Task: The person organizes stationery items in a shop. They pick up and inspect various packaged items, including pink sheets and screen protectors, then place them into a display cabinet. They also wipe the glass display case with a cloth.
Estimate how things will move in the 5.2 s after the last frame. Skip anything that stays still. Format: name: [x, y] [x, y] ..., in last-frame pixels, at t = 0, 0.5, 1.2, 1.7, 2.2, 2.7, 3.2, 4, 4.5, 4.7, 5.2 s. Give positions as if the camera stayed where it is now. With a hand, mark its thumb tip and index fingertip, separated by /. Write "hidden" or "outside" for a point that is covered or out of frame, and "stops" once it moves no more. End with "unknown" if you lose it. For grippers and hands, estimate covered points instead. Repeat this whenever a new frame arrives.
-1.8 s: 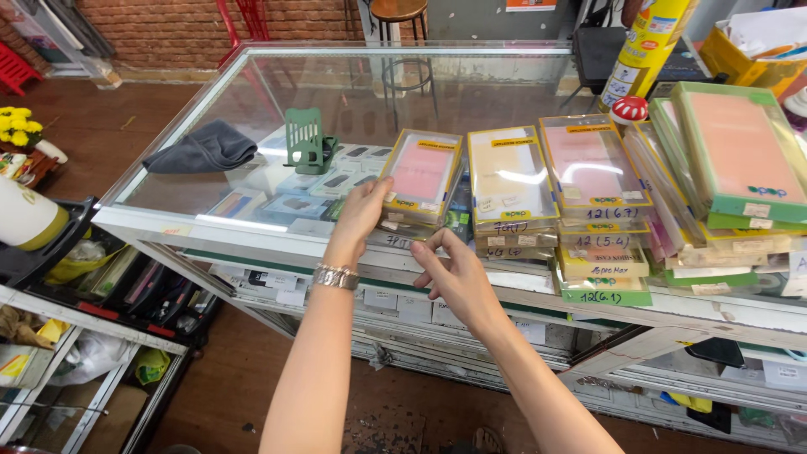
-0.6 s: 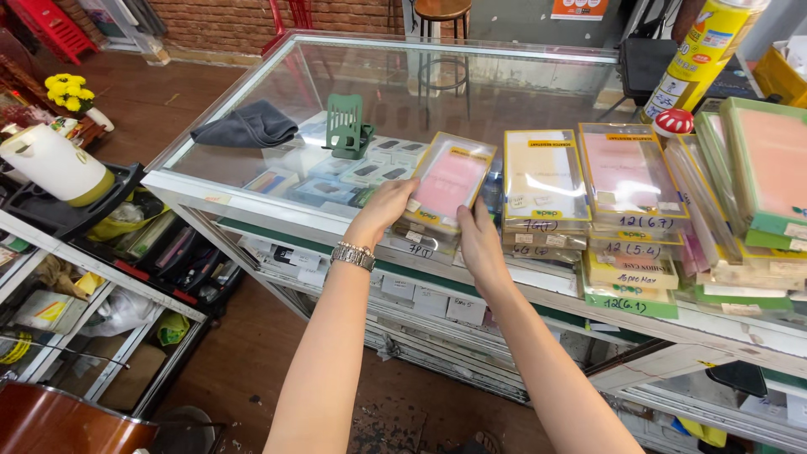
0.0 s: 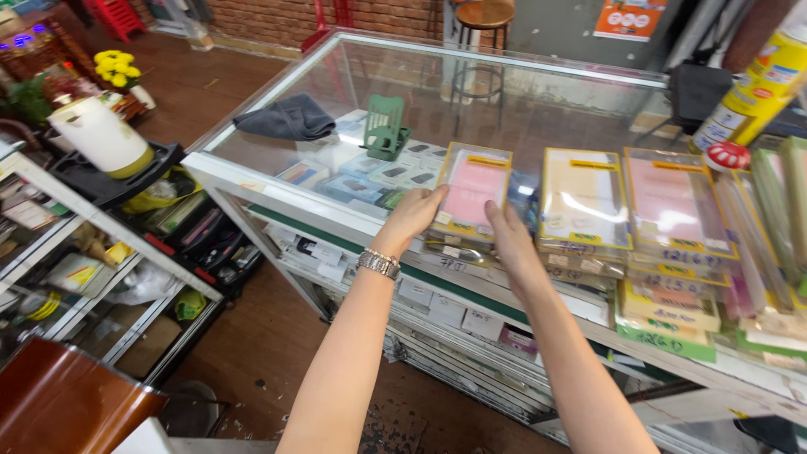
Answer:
clear yellow-trimmed box with pink sheets: [474, 192] [509, 185] stops
maroon cloth: hidden hidden hidden hidden hidden hidden outside outside outside outside [638, 415]
left hand: [445, 187]/[442, 208] [368, 224]/[373, 216] outside/[257, 445] outside outside [622, 440]/[628, 427] outside outside [741, 427]/[707, 411] [604, 408]/[619, 407] [522, 341]/[513, 345]
right hand: [489, 204]/[493, 194] [380, 246]/[378, 215] [272, 435]/[251, 421] outside outside [658, 452]/[629, 418] outside outside outside [765, 439]/[690, 418] [620, 357]/[571, 341]

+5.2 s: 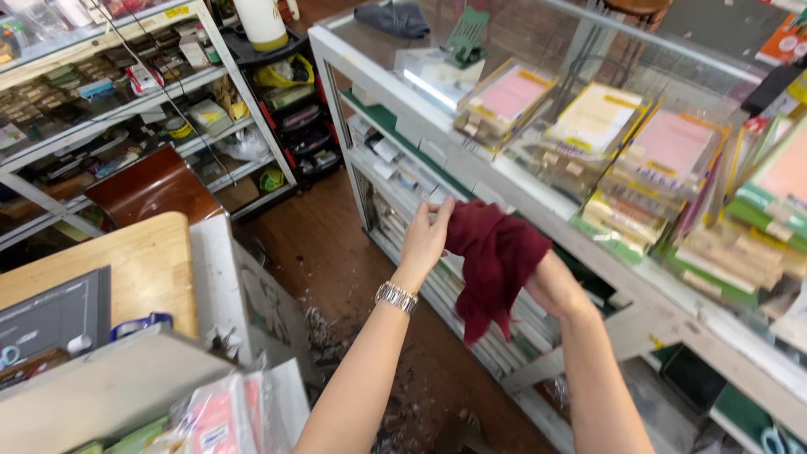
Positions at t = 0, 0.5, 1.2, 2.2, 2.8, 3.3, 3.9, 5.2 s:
clear yellow-trimmed box with pink sheets: [507, 98] [507, 98] [497, 76] [417, 116] [423, 90] [415, 115] [391, 134] [395, 158]
maroon cloth: [494, 259] [483, 241] [480, 130] [447, 124] [471, 170] [452, 169] [433, 174] [430, 166]
left hand: [452, 208]/[451, 220] [434, 146]/[429, 146] [485, 86]/[489, 101] [415, 139]/[420, 133] [403, 123]/[413, 126] [403, 143]/[412, 140] [385, 162]/[393, 157] [385, 180]/[393, 177]
right hand: [516, 241]/[494, 231] [528, 197]/[516, 189] [482, 131]/[488, 120] [433, 126]/[441, 104] [481, 162]/[490, 148] [442, 180]/[448, 162] [442, 160]/[439, 156] [428, 156]/[428, 152]

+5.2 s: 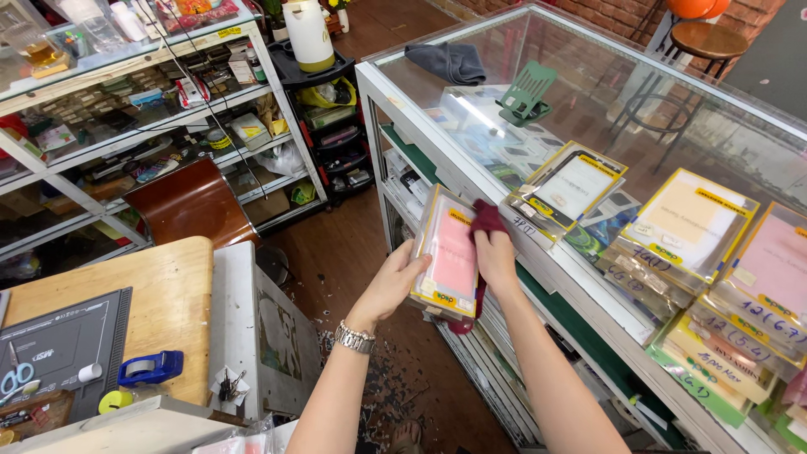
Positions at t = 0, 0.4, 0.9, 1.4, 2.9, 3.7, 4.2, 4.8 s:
clear yellow-trimmed box with pink sheets: [449, 252] [461, 177] [480, 150] [488, 151] stops
clear yellow-trimmed box with cream insert: [570, 187] [570, 187] [570, 187] [560, 188] [492, 249] [453, 211] [436, 194] [448, 194]
white box labeled 7P(T): [531, 228] [531, 228] [531, 228] [525, 235] hidden [459, 273] [456, 248] hidden
maroon cloth: [483, 246] [489, 298] [514, 272] [544, 254] [544, 232] [559, 192] [540, 172] [540, 172]
bunch of black-framed screen protectors: [571, 187] [571, 187] [571, 187] [563, 191] [498, 253] [455, 211] [442, 192] [452, 193]
left hand: [429, 256]/[437, 249] [435, 189]/[445, 184] [477, 156]/[472, 134] [545, 177]/[519, 186] [481, 266]/[473, 234] [437, 224]/[437, 215] [431, 208]/[425, 199] [447, 214]/[431, 198]
right hand: [478, 225]/[478, 217] [502, 270]/[493, 278] [549, 283]/[541, 271] [569, 248]/[553, 251] [530, 228]/[546, 198] [589, 129]/[600, 125] [492, 246]/[493, 240] [498, 234]/[492, 238]

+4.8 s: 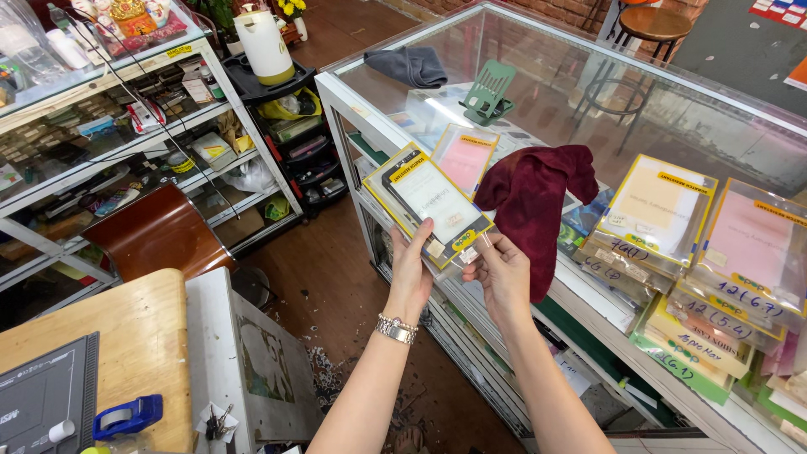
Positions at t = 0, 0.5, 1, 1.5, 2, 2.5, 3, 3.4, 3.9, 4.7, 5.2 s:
clear yellow-trimmed box with cream insert: [426, 206] [418, 209] [407, 206] [399, 197] [415, 198] [415, 191] [415, 197] [419, 201] [421, 206] [426, 221] [430, 224]
white box labeled 7P(T): hidden hidden hidden hidden [430, 244] [445, 247] [445, 251] [440, 250] [444, 259] [444, 279] [439, 287]
bunch of black-framed screen protectors: [430, 203] [445, 219] [441, 208] [469, 217] [556, 167] [582, 189] stops
left hand: [427, 223]/[409, 207] [410, 215]/[400, 208] [400, 210]/[399, 208] [392, 203]/[387, 200] [399, 202]/[396, 196] [400, 196]/[399, 191] [398, 198]/[402, 191] [406, 204]/[419, 199] [411, 213]/[423, 206] [415, 226]/[427, 221] [418, 232]/[422, 223]
right hand: [482, 238]/[476, 242] [495, 241]/[497, 253] [488, 221]/[490, 229] [506, 221]/[507, 217] [572, 180]/[559, 170] [577, 218]/[556, 212] [458, 269]/[490, 206] [455, 245]/[482, 211] [474, 257]/[478, 217] [475, 228]/[472, 216] [467, 230]/[463, 225]

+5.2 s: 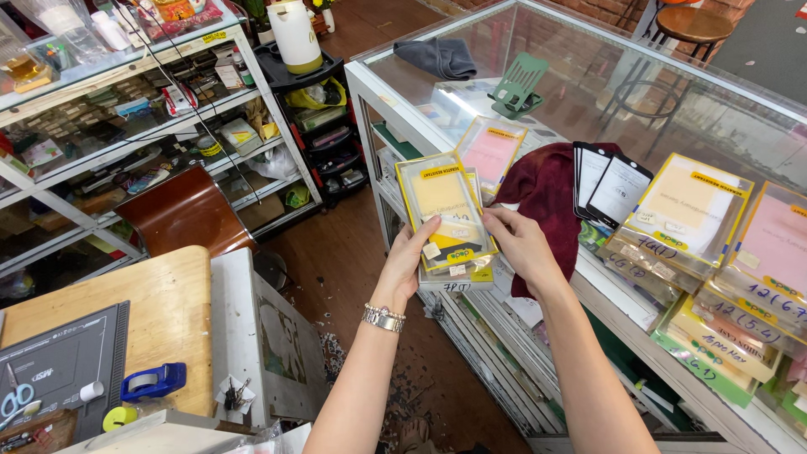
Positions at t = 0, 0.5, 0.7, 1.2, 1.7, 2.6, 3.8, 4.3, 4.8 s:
clear yellow-trimmed box with cream insert: [446, 212] [450, 213] [466, 205] [483, 178] [451, 179] [474, 125] [430, 147] stops
white box labeled 7P(T): [453, 275] [450, 272] [423, 220] [432, 208] [427, 210] [418, 152] [487, 140] [479, 145] [474, 107]
left hand: [435, 220]/[439, 212] [421, 215]/[431, 212] [404, 210]/[418, 210] [404, 202]/[417, 201] [403, 194]/[417, 193] [390, 143]/[401, 142] [466, 125]/[470, 129] [449, 136]/[461, 144] [440, 92]/[459, 104]
right hand: [484, 219]/[480, 215] [484, 220]/[478, 206] [515, 204]/[497, 193] [540, 188]/[521, 184] [507, 194]/[491, 189] [521, 160]/[518, 146] [502, 145]/[509, 141] [490, 155]/[490, 159] [492, 113]/[486, 120]

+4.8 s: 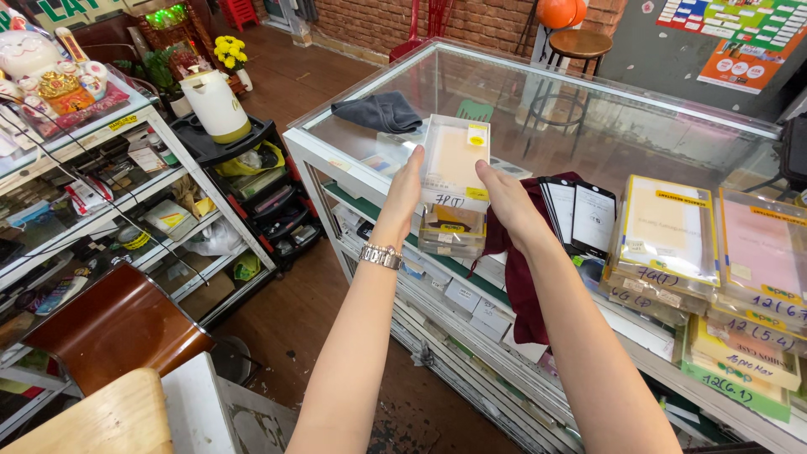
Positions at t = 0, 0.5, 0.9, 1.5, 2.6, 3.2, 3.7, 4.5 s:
clear yellow-trimmed box with pink sheets: [450, 247] [450, 247] [452, 265] hidden hidden hidden hidden hidden
clear yellow-trimmed box with cream insert: [453, 222] [453, 222] [461, 265] [476, 399] hidden hidden hidden hidden
white box labeled 7P(T): [455, 161] [459, 198] [455, 206] [399, 287] [372, 335] [387, 338] [410, 327] [413, 305]
left hand: [419, 151]/[435, 158] [424, 195]/[433, 199] [421, 213]/[427, 207] [365, 317]/[363, 300] [348, 355]/[349, 342] [368, 350]/[367, 341] [389, 332]/[392, 323] [409, 329]/[397, 318]
right hand: [480, 167]/[469, 172] [490, 201]/[480, 206] [481, 217]/[473, 212] [437, 298]/[420, 282] [392, 345]/[390, 331] [401, 346]/[399, 335] [422, 341]/[424, 326] [415, 321]/[429, 301]

